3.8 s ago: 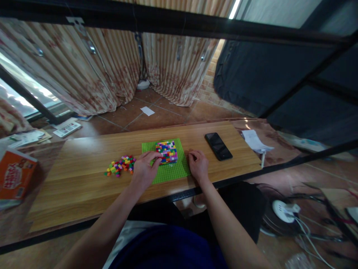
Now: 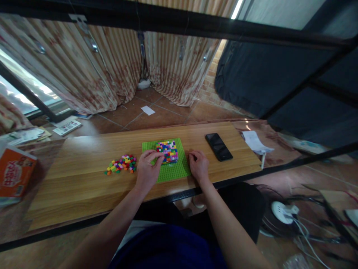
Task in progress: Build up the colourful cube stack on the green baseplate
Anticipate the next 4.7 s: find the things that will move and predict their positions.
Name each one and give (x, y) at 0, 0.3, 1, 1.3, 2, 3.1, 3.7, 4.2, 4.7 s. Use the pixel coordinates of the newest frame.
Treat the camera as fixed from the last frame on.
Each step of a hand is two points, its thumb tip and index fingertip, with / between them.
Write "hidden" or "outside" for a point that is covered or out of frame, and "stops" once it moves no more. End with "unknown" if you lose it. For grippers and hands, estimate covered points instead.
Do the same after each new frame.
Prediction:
small red cube: hidden hidden hidden hidden (132, 172) (145, 162) (164, 157) stops
left hand: (162, 156)/(164, 156) (163, 156)/(164, 157) (163, 157)/(164, 158) (163, 158)/(164, 158) (133, 173)/(130, 173) (144, 165)/(146, 164) (163, 158)/(164, 158) stops

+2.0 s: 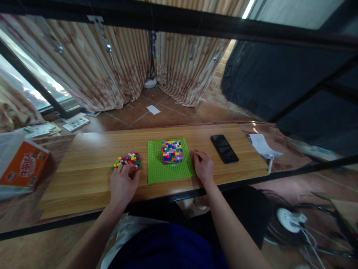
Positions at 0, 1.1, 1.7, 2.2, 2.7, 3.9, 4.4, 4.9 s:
small red cube: (138, 169) (151, 160) (169, 156) (171, 154) (170, 154) hidden hidden hidden
left hand: (138, 170)/(135, 170) (150, 163)/(152, 162) (169, 157)/(170, 157) (170, 157)/(171, 156) (169, 156)/(171, 156) (158, 165)/(160, 158) (115, 171)/(115, 169) (117, 169)/(118, 169)

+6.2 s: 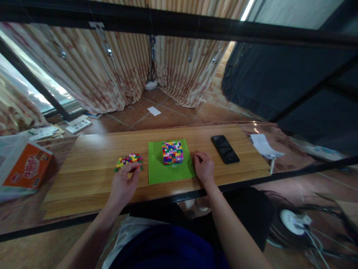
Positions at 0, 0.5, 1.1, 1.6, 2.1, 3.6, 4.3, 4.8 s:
small orange cube: (139, 166) (142, 168) (154, 162) (173, 156) stops
left hand: (139, 168)/(141, 167) (142, 170)/(143, 169) (153, 164)/(154, 161) (172, 158)/(174, 157) stops

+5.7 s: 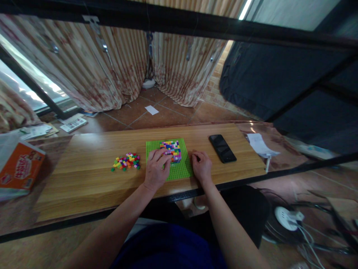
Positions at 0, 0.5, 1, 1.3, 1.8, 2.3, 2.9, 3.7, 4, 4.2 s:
small green cube: (113, 170) (113, 170) (113, 170) (113, 170) (114, 170) (135, 167) (164, 163) (175, 155) hidden hidden
left hand: (170, 159)/(173, 158) (170, 159)/(173, 158) (166, 162)/(170, 155) (137, 168)/(138, 161) (115, 170)/(114, 170) (133, 169)/(135, 168) (162, 165)/(163, 164) (175, 158)/(178, 157) stops

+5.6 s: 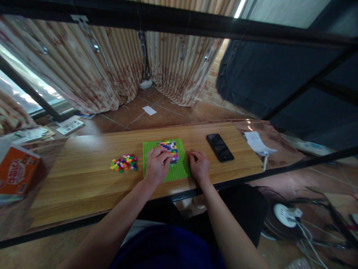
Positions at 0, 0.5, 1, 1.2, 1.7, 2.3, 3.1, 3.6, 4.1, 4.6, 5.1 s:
left hand: (171, 156)/(173, 159) (172, 158)/(173, 161) (172, 158)/(173, 162) (170, 158)/(171, 162) (164, 156)/(163, 153) (168, 155)/(165, 151) (169, 155)/(166, 154) (166, 163)/(157, 147) (166, 163)/(158, 148) (166, 163)/(159, 149) (98, 159)/(92, 151)

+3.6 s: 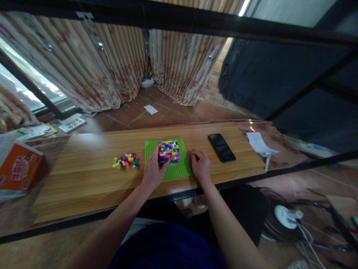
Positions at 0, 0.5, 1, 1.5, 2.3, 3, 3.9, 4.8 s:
small dark green cube: (137, 167) (137, 167) (137, 167) (137, 167) (135, 168) (177, 154) stops
left hand: (168, 162)/(159, 146) (167, 162)/(159, 147) (167, 162)/(160, 148) (100, 157)/(94, 148) (110, 144)/(110, 141) stops
right hand: (193, 154)/(190, 155) (193, 154)/(189, 155) (193, 154)/(190, 155) (193, 152)/(190, 152) (136, 169)/(137, 169) (180, 155)/(175, 152) (174, 156)/(172, 154) (175, 151)/(179, 148)

